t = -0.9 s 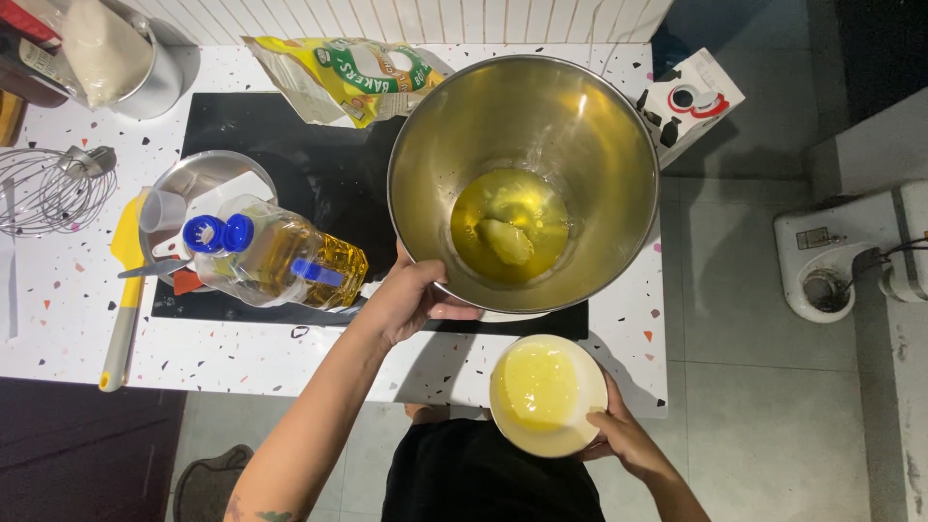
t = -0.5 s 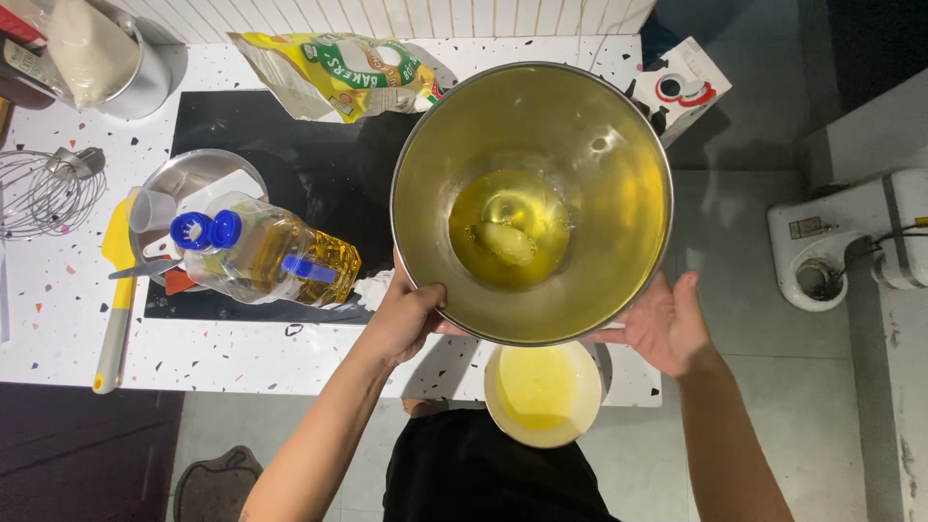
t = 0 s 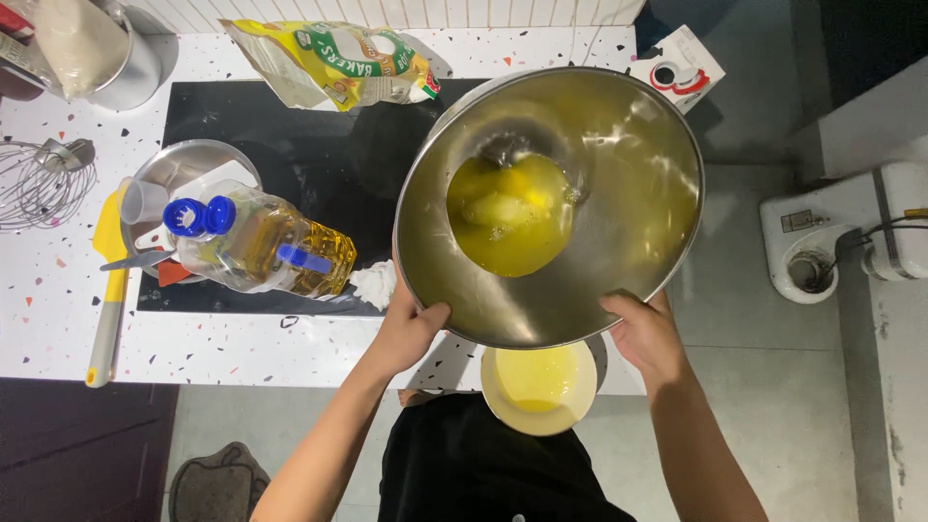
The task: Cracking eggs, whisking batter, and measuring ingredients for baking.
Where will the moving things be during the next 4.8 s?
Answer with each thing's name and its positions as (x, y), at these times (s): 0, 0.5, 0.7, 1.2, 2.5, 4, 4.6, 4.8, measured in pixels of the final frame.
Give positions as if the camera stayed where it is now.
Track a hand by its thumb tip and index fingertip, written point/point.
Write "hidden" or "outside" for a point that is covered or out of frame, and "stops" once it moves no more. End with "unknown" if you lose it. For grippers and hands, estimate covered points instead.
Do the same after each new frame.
large stainless steel mixing bowl: (545, 207) (561, 219) (564, 221) (568, 225) (564, 222) (555, 214) (547, 175) (544, 152)
left hand: (442, 308)/(428, 229) (454, 327)/(439, 250) (458, 338)/(449, 266) (465, 351)/(462, 291) (455, 362)/(404, 291) (456, 337)/(432, 270) (444, 280)/(404, 206) (442, 261)/(406, 191)
right hand: (607, 299)/(609, 261) (612, 309)/(624, 273) (611, 316)/(622, 280) (610, 326)/(623, 289) (605, 329)/(614, 295) (628, 317)/(625, 284) (640, 266)/(627, 233) (641, 238)/(629, 202)

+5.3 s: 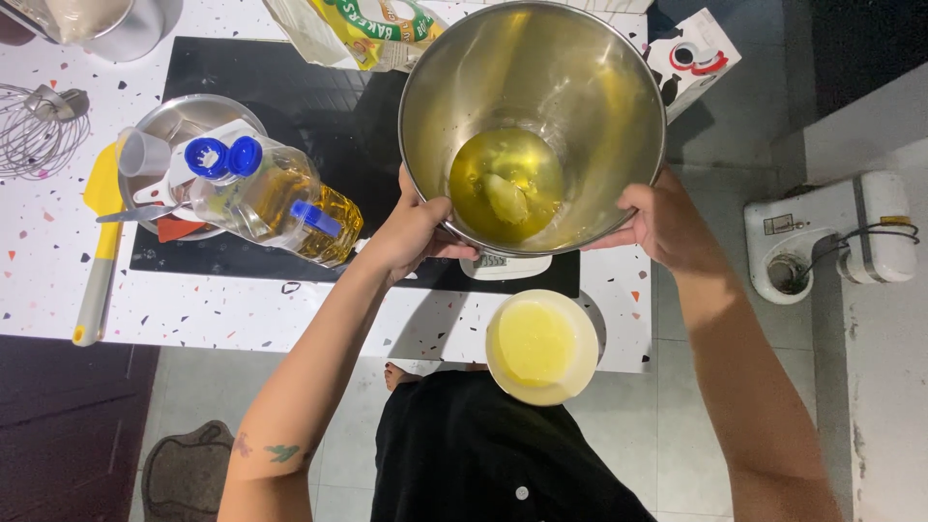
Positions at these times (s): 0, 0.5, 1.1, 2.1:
left hand: (450, 205)/(424, 153) (446, 202)/(407, 159) (353, 333)/(365, 316) (386, 357)/(395, 344)
right hand: (621, 198)/(603, 153) (626, 177)/(625, 153) (639, 282)/(650, 269) (589, 318)/(588, 299)

